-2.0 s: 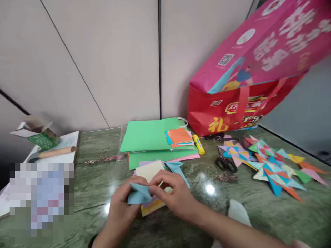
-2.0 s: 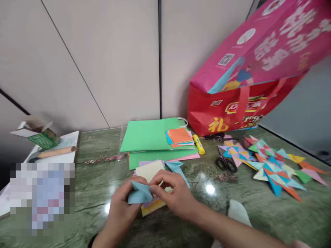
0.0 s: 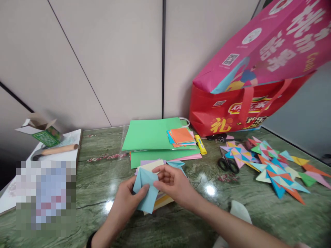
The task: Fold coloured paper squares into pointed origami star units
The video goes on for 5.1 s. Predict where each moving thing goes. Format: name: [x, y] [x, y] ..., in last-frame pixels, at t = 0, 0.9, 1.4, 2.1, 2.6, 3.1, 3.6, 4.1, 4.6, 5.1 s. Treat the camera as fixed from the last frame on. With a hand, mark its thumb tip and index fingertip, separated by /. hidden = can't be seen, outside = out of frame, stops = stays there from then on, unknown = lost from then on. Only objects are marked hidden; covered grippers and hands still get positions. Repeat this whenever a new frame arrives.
left hand: [151, 184]/[150, 185] [151, 181]/[149, 176] [146, 179]/[148, 178] [148, 179]/[150, 179] [148, 182]/[149, 180] [148, 183]/[150, 181] [146, 179]/[147, 176] [144, 182]/[146, 182] [148, 186]/[150, 187] [148, 185]/[149, 185]
right hand: [152, 185]/[153, 175] [150, 191]/[157, 180] [153, 185]/[152, 179] [155, 183]/[153, 183] [157, 184]/[155, 190] [158, 185]/[154, 186] [152, 188]/[150, 182] [153, 188]/[150, 182] [153, 187]/[149, 182] [154, 188]/[147, 181]

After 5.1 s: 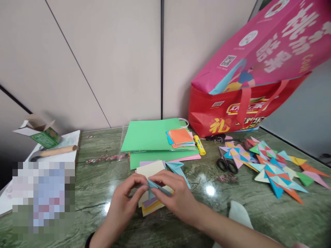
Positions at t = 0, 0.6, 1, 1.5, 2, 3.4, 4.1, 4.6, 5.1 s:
light blue origami unit: [152, 189] [148, 190] [149, 194] [149, 195] [153, 200] [148, 190] [149, 188] [151, 183] [151, 181]
left hand: [148, 186]/[148, 186] [149, 185]/[148, 186] [149, 185]/[148, 189] [149, 185]/[147, 190] [152, 189]/[150, 193] [151, 188]/[147, 194] [153, 190]/[149, 197] [150, 187]/[150, 193] [161, 192]/[156, 198]
right hand: [154, 189]/[147, 182] [152, 186]/[148, 186] [152, 189]/[148, 189] [151, 189]/[147, 192] [150, 195]/[149, 190] [149, 191]/[154, 191] [150, 190]/[152, 188] [151, 184]/[154, 185] [153, 180]/[158, 178]

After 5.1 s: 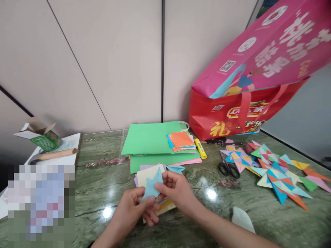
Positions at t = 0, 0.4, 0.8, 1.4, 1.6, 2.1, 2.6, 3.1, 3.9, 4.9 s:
light blue origami unit: [153, 186] [153, 181] [162, 170] [184, 168] [185, 170] [184, 169] [189, 166] stops
pale yellow paper square: [154, 180] [154, 180] [154, 180] [154, 180] [154, 180] [155, 187] [152, 186] [146, 184] [154, 187] [154, 189]
left hand: [162, 198]/[157, 204] [158, 196]/[157, 196] [156, 194]/[153, 198] [150, 206]/[154, 182] [150, 206]/[154, 185] [150, 197]/[156, 198] [138, 180]/[134, 172] [131, 172]/[136, 164] [148, 188]/[149, 173] [147, 187]/[147, 179]
right hand: [154, 185]/[159, 183] [155, 189]/[155, 183] [165, 173]/[162, 170] [190, 169]/[183, 170] [191, 170]/[184, 171] [175, 168]/[174, 169] [162, 182]/[160, 186] [161, 185]/[158, 188] [161, 182]/[160, 177] [159, 182]/[157, 178]

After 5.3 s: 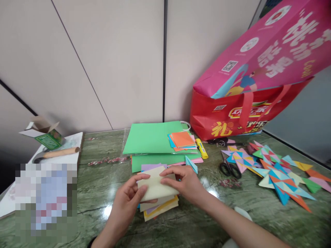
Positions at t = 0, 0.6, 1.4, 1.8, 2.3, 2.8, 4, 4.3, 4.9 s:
pale yellow paper square: [156, 186] [157, 190] [157, 190] [158, 190] [157, 194] [158, 196] [153, 196] [152, 192] [152, 191]
left hand: [148, 184]/[149, 178] [153, 188]/[152, 181] [150, 187]/[149, 182] [150, 185]/[149, 181] [154, 191]/[154, 184] [154, 193]/[157, 187] [149, 190]/[154, 197] [147, 189]/[152, 191] [147, 188]/[150, 197]
right hand: [161, 180]/[159, 178] [160, 184]/[156, 181] [160, 182]/[156, 180] [160, 181]/[158, 180] [159, 185]/[157, 183] [159, 189]/[157, 187] [154, 191]/[154, 184] [155, 187]/[159, 186] [159, 177]/[168, 184]

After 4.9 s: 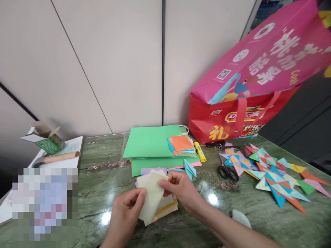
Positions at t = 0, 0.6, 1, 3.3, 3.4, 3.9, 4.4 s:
pale yellow paper square: [152, 195] [151, 193] [151, 192] [155, 194] [154, 197] [151, 186] [151, 188]
left hand: [147, 192]/[150, 201] [147, 192]/[149, 200] [147, 191]/[150, 194] [154, 189]/[155, 190] [156, 193]/[157, 193] [156, 194]/[155, 187] [156, 193]/[153, 187]
right hand: [158, 181]/[167, 187] [159, 179]/[164, 190] [153, 192]/[161, 204] [203, 207]/[187, 214] [165, 195]/[158, 166] [160, 188]/[156, 168] [167, 184]/[162, 159]

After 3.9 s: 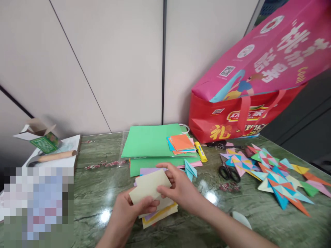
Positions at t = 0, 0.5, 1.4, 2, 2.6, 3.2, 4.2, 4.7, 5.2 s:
pale yellow paper square: [150, 188] [151, 190] [155, 191] [153, 187] [147, 179] [149, 179] [151, 180] [153, 180] [154, 182]
left hand: [155, 196]/[154, 189] [155, 196]/[153, 188] [157, 197]/[160, 195] [159, 200]/[159, 195] [142, 181]/[147, 176] [147, 186]/[152, 179] [151, 190]/[153, 178] [150, 188]/[152, 180] [151, 190]/[151, 188]
right hand: [160, 190]/[155, 169] [167, 186]/[162, 159] [163, 180]/[154, 172] [160, 190]/[150, 187] [157, 195]/[150, 198] [155, 190]/[157, 192] [156, 189]/[159, 186] [158, 184]/[157, 184] [154, 193]/[159, 187]

